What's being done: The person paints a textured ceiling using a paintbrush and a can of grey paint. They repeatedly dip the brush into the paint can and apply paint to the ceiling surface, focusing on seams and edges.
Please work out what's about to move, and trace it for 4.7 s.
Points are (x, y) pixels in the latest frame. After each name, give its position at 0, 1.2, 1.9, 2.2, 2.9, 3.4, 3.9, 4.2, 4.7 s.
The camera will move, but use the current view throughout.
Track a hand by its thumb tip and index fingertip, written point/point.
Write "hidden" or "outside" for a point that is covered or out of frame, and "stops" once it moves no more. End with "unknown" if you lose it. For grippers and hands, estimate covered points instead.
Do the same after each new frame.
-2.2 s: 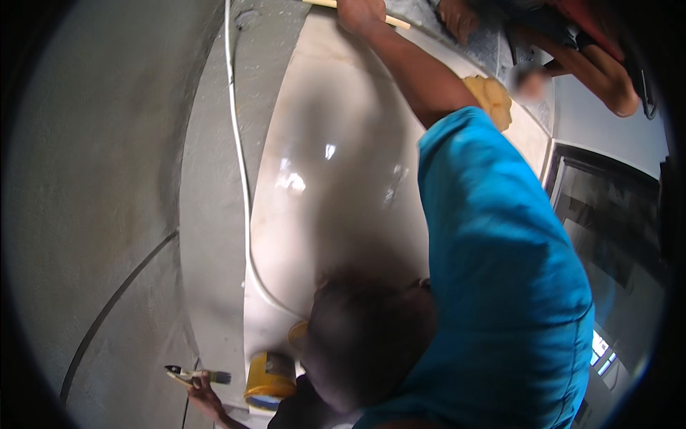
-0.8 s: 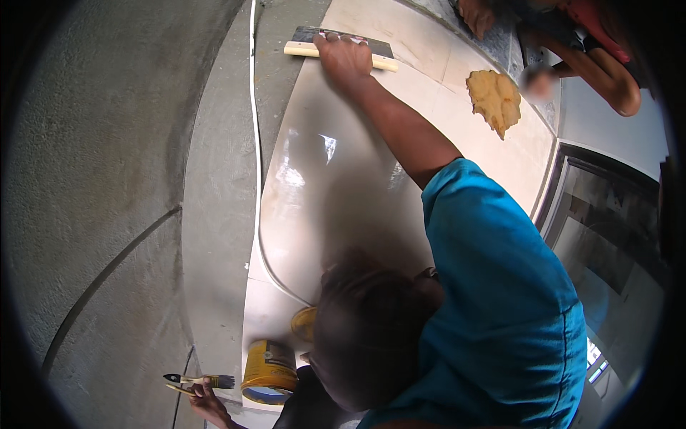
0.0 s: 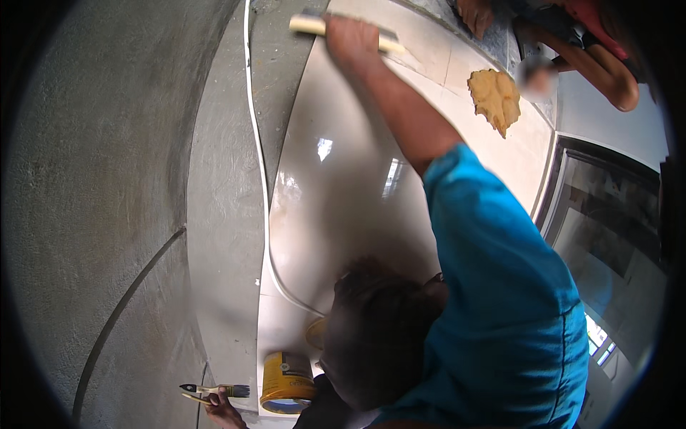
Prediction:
wide metal scraper with wooden grip: (346, 32) (435, 62) (476, 102) stops
flat paintbrush with black-tipped handle: (214, 389) (225, 424) (272, 408) (274, 408) (234, 414) (274, 401) (272, 409) (268, 407) (263, 398)
thin wooden detail brush: (198, 399) outside (278, 425) (281, 424) outside outside outside outside outside
left hand: (218, 388)/(217, 400) (226, 420)/outside (285, 406)/(277, 415) (287, 410)/(278, 417) outside outside outside outside outside
right hand: (334, 27)/(329, 23) (428, 66)/(438, 51) (287, 418)/(269, 403) (283, 413)/(278, 396) (238, 420)/(230, 409) (281, 401)/(271, 401) (279, 410)/(270, 407) (273, 407)/(266, 405) (267, 402)/(259, 395)

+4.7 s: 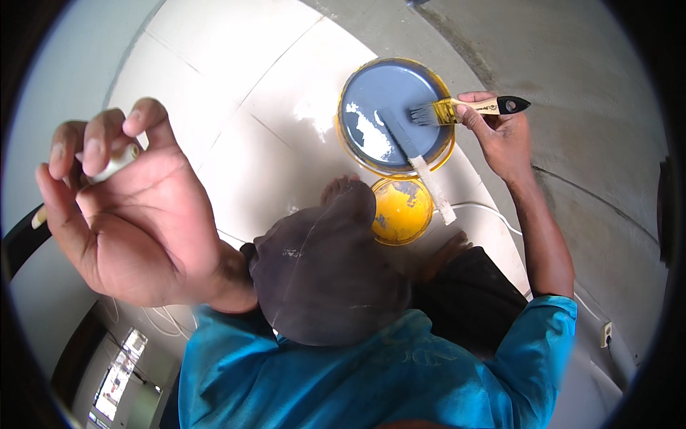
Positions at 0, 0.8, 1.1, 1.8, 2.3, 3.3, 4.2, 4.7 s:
flat paintbrush with black-tipped handle: (466, 108) (508, 102) (605, 184) (626, 260) (631, 290) hidden hidden hidden
thin wooden detail brush: (91, 175) (189, 4) outside (587, 4) outside outside outside outside
left hand: (52, 186)/(60, 196) (159, 46)/(179, 86) outside/(412, 9) (585, 35)/(573, 35) outside (325, 0)/(306, 13) (360, 10)/(341, 28) (356, 8)/(336, 23)
right hand: (461, 107)/(464, 101) (525, 103)/(510, 105) (611, 187)/(605, 186) (624, 270)/(625, 266) (627, 300)/(630, 293) unknown

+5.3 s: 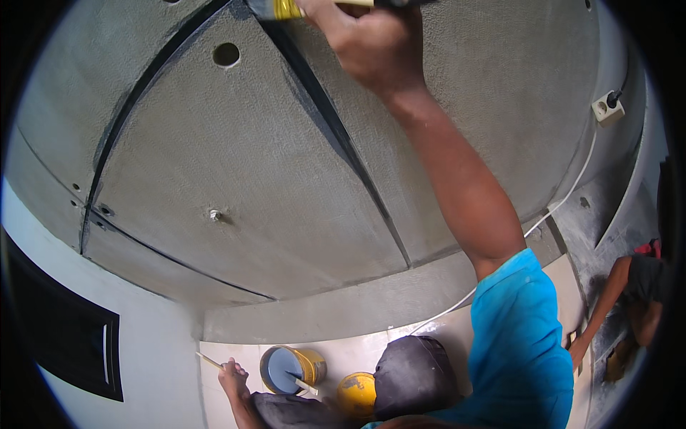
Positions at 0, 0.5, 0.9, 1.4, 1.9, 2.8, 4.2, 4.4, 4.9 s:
flat paintbrush with black-tipped handle: (316, 4) outside outside (400, 213) (138, 224) (110, 213) (362, 185) (351, 159) (335, 167)
thin wooden detail brush: (217, 364) (220, 365) (224, 370) (231, 369) (238, 373) (228, 379) (226, 372) (224, 373) (216, 379)
left hand: (230, 359)/(230, 367) (232, 357)/(232, 366) (233, 361)/(235, 369) (240, 362)/(240, 371) (247, 368)/(247, 374) (235, 376)/(236, 379) (231, 367)/(236, 374) (231, 370)/(235, 378) (222, 378)/(224, 386)
right hand: (311, 4)/outside outside (275, 6)/outside (395, 202)/(395, 192) (135, 229)/(135, 217) (105, 211)/(105, 205) (340, 174)/(350, 169) (335, 161)/(338, 155) (324, 175)/(337, 167)

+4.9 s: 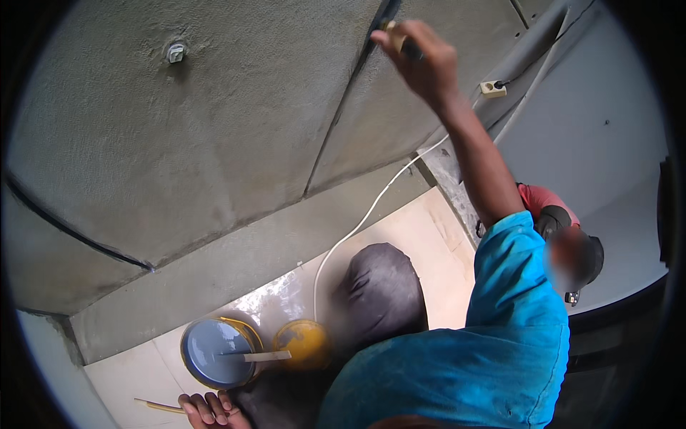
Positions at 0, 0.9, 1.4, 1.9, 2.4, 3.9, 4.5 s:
flat paintbrush with black-tipped handle: (398, 36) (363, 118) (351, 145) (368, 112) (389, 104) (373, 98) (386, 65)
thin wooden detail brush: (175, 409) (175, 394) (167, 412) (158, 399) (159, 401) (170, 391) (168, 427)
left hand: (180, 401)/(194, 413) (175, 385)/(188, 396) (163, 398)/(179, 406) (152, 389)/(164, 396) (151, 387)/(164, 395) (166, 380)/(179, 387) outside
right hand: (375, 39)/(396, 37) outside (348, 140)/(349, 137) (362, 109)/(365, 103) (381, 98)/(384, 92) (362, 97)/(373, 90) (367, 56)/(380, 58)

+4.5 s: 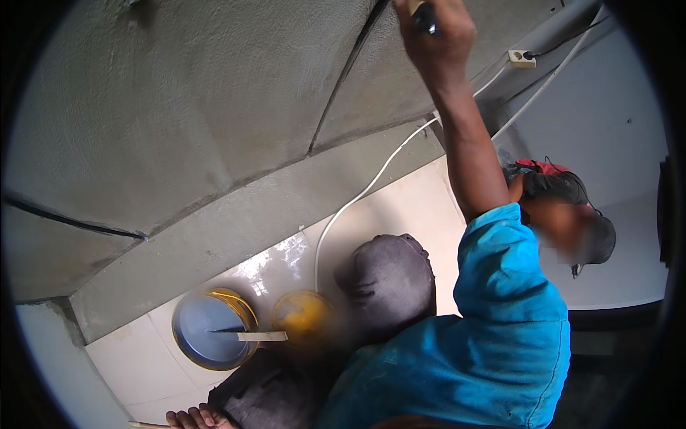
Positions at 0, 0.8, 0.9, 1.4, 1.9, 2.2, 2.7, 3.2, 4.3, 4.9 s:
flat paintbrush with black-tipped handle: (416, 9) (378, 85) (409, 54) (471, 28) (404, 53) (446, 44) (354, 117) (365, 114) (357, 109) (363, 92)
thin wooden detail brush: (161, 426) hidden hidden hidden hidden hidden (138, 407) (134, 389) (143, 387) outside
left hand: outside/(180, 428) outside outside (160, 424)/(172, 421) (159, 421)/(168, 417) (156, 421)/(168, 419) (137, 410)/(148, 413) (128, 392)/(140, 390) (138, 395)/(149, 389) outside
right hand: outside/(408, 0) (366, 78)/(375, 77) (376, 53)/(392, 52) (439, 15)/(451, 9) (390, 41)/(405, 47) (431, 23)/(421, 16) (346, 114)/(346, 109) (359, 112)/(355, 106) (348, 111)/(355, 101) (347, 94)/(352, 91)

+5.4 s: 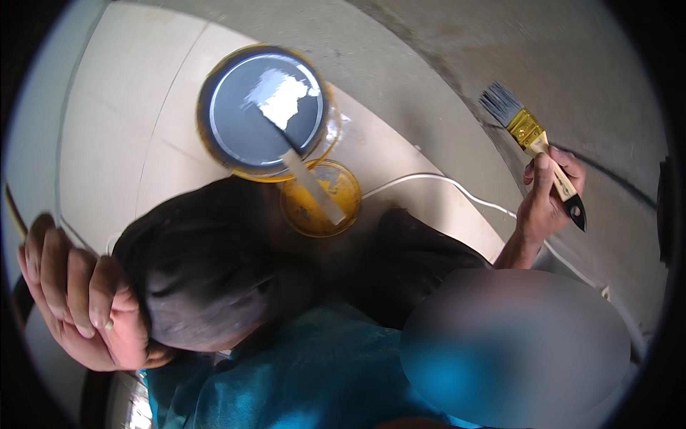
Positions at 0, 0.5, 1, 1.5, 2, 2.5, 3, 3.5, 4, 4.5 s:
flat paintbrush with black-tipped handle: (537, 149) (296, 72) (329, 59) (342, 69) (530, 185) (531, 154) (472, 137) (478, 137) (510, 144) (513, 155)
thin wooden detail brush: (27, 238) (33, 251) (40, 264) (47, 277) (28, 232) hidden hidden hidden hidden hidden
left hand: (29, 246)/(39, 272) (64, 309)/(56, 259) (52, 301)/(46, 271) (29, 273)/(44, 306) unknown
right hand: (536, 155)/(545, 153) (284, 84)/(291, 68) (304, 70)/(313, 56) (360, 53)/(347, 75) (533, 195)/(531, 185) (527, 158)/(529, 153) (474, 133)/(472, 132) (480, 134)/(479, 132) (511, 143)/(513, 138) (517, 147)/(518, 143)

